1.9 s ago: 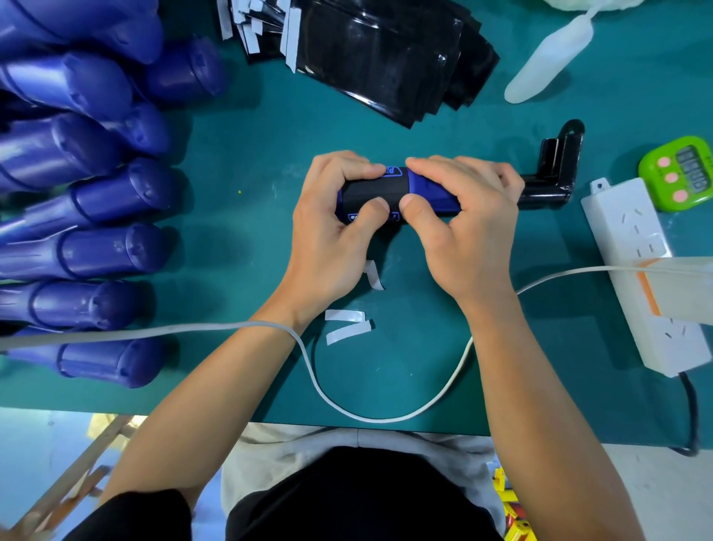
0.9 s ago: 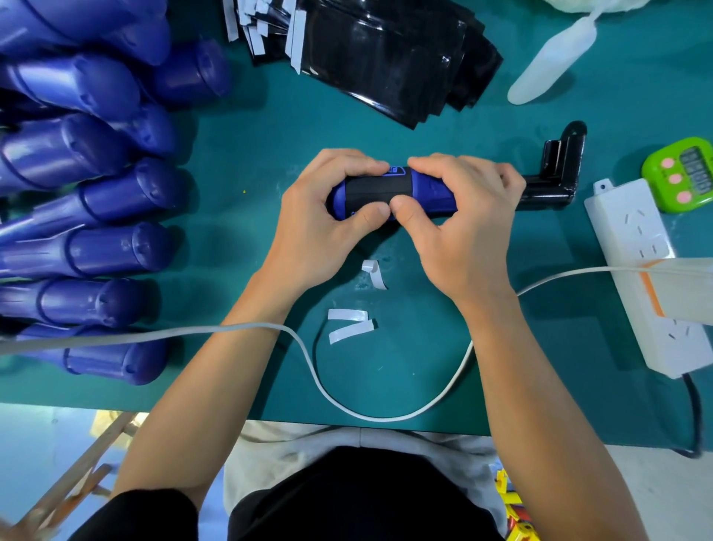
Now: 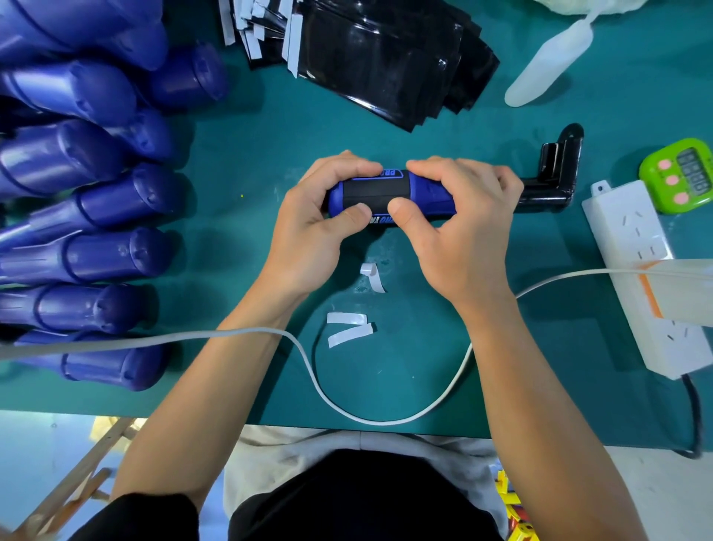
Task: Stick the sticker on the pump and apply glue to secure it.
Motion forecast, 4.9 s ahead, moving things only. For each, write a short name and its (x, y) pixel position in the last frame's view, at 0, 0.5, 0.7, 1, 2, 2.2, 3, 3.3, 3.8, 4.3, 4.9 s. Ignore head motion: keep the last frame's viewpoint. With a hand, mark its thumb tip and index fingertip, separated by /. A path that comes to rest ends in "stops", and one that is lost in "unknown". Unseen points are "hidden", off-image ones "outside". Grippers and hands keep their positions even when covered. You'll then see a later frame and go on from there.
blue pump with black base and ProTaper label: (443, 197) (443, 198) (439, 198) (433, 197) (438, 197) (434, 197) (438, 197) (432, 199) (442, 195) (370, 201) (359, 246)
left hand: (363, 218)/(376, 178) (361, 213)/(376, 180) (359, 213)/(375, 179) (359, 215)/(373, 180) (344, 231)/(370, 174) (373, 202)/(378, 170) (344, 202)/(372, 174) (358, 195)/(374, 172) (350, 193)/(363, 155) (354, 182)/(345, 130) (346, 208)/(367, 136)
right hand: (399, 197)/(414, 171) (400, 198)/(415, 173) (393, 198)/(415, 176) (385, 193)/(413, 177) (422, 192)/(414, 174) (404, 188)/(414, 174) (427, 189)/(416, 176) (401, 188)/(415, 176) (454, 211)/(447, 170) (370, 232)/(388, 175) (344, 300)/(377, 281)

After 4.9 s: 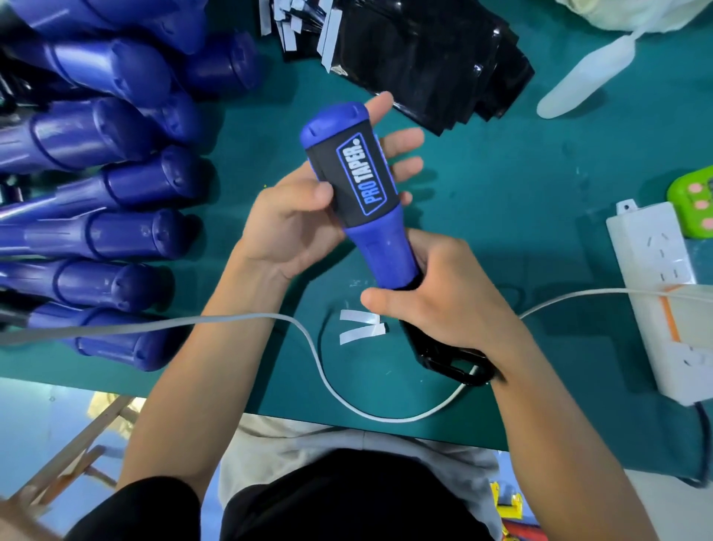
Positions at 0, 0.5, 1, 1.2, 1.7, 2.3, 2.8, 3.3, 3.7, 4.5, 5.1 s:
blue pump with black base and ProTaper label: (383, 243) (390, 243) (393, 241) (393, 240) (394, 243) (398, 244) (402, 243) (386, 253) (385, 253) (390, 251) (405, 262)
left hand: (378, 203)/(398, 133) (374, 170)/(370, 106) (355, 167)/(362, 111) (356, 164)/(365, 109) (367, 173)/(363, 114) (378, 189)/(371, 119) (391, 211)/(380, 111) (354, 188)/(351, 123) (341, 166)/(345, 122) (362, 161)/(360, 122) (420, 225)/(371, 117)
right hand: (363, 296)/(397, 281) (371, 290)/(407, 276) (374, 289)/(405, 282) (374, 289)/(405, 282) (374, 286)/(403, 277) (375, 286)/(402, 281) (377, 292)/(396, 285) (370, 305)/(380, 294) (371, 303)/(386, 295) (375, 299)/(391, 293) (386, 300)/(402, 295)

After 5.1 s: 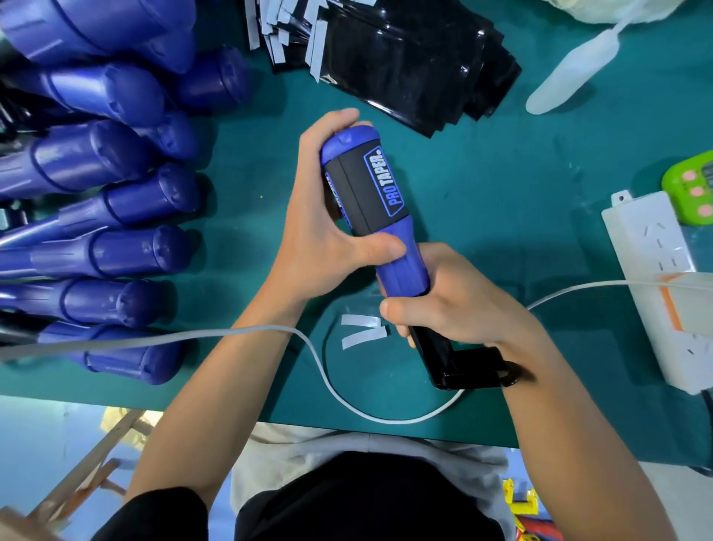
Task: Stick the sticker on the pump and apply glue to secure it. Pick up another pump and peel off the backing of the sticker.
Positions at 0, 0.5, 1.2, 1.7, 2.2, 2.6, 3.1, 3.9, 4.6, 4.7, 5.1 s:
blue pump with black base and ProTaper label: (401, 265) (454, 235) (454, 175) outside outside outside outside hidden hidden hidden hidden
all-blue pump: (62, 159) (62, 159) (62, 159) (62, 159) (62, 159) (62, 159) (62, 159) (62, 159) (36, 166) (37, 167) (98, 202)
left hand: (413, 228)/(360, 124) (364, 164)/(369, 135) (389, 221)/(354, 158) outside/(663, 264) outside outside outside (381, 187)/(375, 103) (33, 209)/(26, 143) (28, 201)/(27, 146) (98, 206)/(93, 151)
right hand: (384, 304)/(400, 298) (446, 278)/(492, 248) (524, 161)/(487, 128) outside outside outside outside (469, 194)/(451, 191) (126, 3)/outside (117, 92)/(74, 23) (232, 225)/(226, 139)

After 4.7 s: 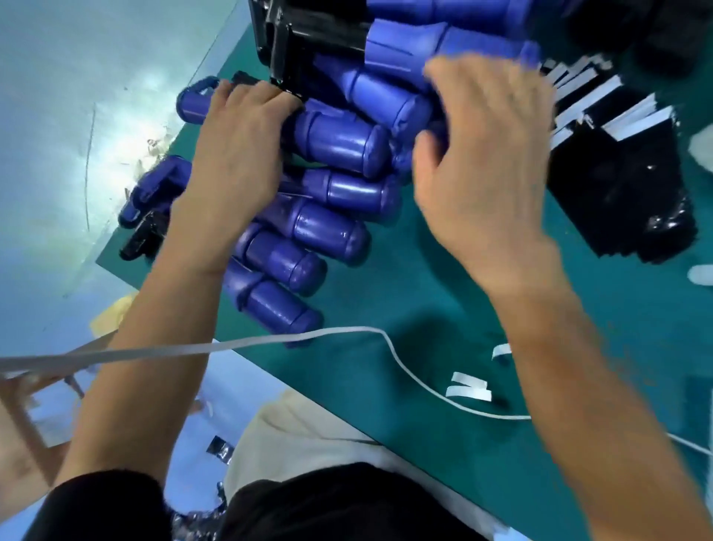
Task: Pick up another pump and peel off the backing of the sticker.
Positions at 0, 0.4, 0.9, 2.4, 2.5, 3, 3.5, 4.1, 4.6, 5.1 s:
all-blue pump: (287, 126) (399, 210) (548, 278) (569, 281) (569, 281) (577, 280) (575, 282) (633, 293) stops
black sticker with white backing strip: hidden hidden hidden (600, 190) (625, 188) (616, 173) (631, 174) (593, 333) (557, 377) (567, 382)
left hand: (267, 150)/(290, 107) (406, 217)/(428, 177) (523, 276)/(554, 260) (585, 301)/(585, 266) (584, 302)/(586, 267) (586, 297)/(580, 272) (586, 291)/(586, 264) (597, 296)/(601, 324) (612, 328)/(588, 328) (610, 314)/(625, 318)
right hand: (439, 129)/(443, 68) (488, 277)/(522, 213) (609, 332)/(635, 289) (621, 229)/(637, 186) (661, 213)/(669, 172) (596, 213)/(626, 183) (686, 200)/(660, 192) (663, 340)/(640, 341) (583, 337)/(581, 348) (600, 328)/(589, 353)

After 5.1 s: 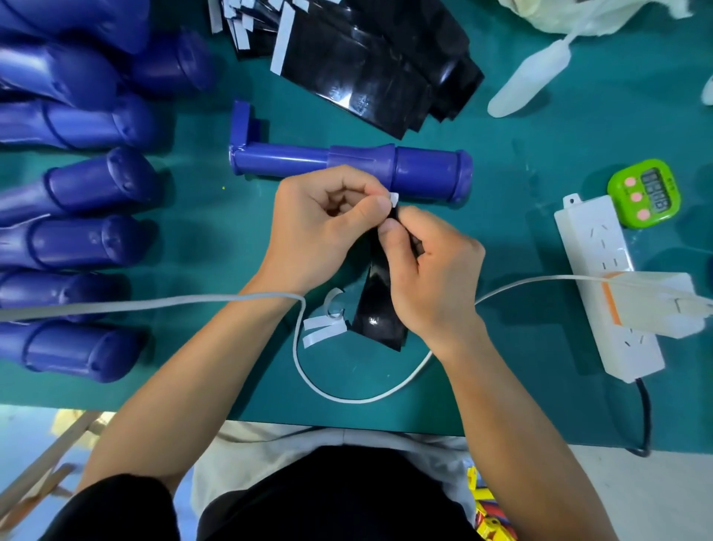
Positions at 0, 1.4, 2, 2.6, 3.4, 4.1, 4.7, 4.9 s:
black sticker with white backing strip: (380, 284) (390, 277) (392, 275) (388, 276) (370, 284) (367, 278) (369, 283) (368, 283)
left hand: (388, 195)/(390, 193) (381, 197)/(385, 191) (385, 195)/(396, 196) (387, 222)/(388, 223) (380, 235)/(396, 238) (376, 220)/(372, 237) (379, 227)/(388, 233) (380, 227)/(385, 240)
right hand: (394, 214)/(393, 244) (393, 215)/(416, 249) (391, 221)/(390, 243) (406, 218)/(403, 221) (393, 224)/(395, 238) (403, 222)/(404, 216) (399, 232)/(397, 234) (395, 237)/(396, 241)

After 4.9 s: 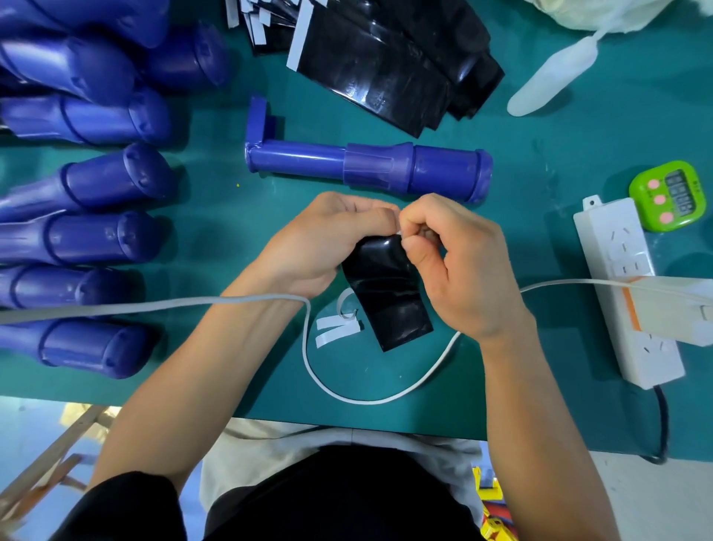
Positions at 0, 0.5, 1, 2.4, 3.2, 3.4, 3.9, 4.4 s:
black sticker with white backing strip: (384, 284) (369, 270) (369, 270) (370, 278) (370, 278) (369, 274) (371, 283) (426, 265)
left hand: (395, 227)/(400, 240) (378, 200)/(384, 203) (378, 197)/(384, 195) (393, 205)/(396, 183) (316, 166)/(327, 191) (344, 200)/(333, 199) (360, 231)/(354, 223) (392, 235)/(405, 200)
right hand: (411, 237)/(412, 242) (442, 213)/(462, 231) (435, 232)/(411, 223) (435, 248)/(448, 230) (432, 243)/(442, 219) (461, 234)/(425, 203) (400, 229)/(407, 210) (425, 212)/(415, 222)

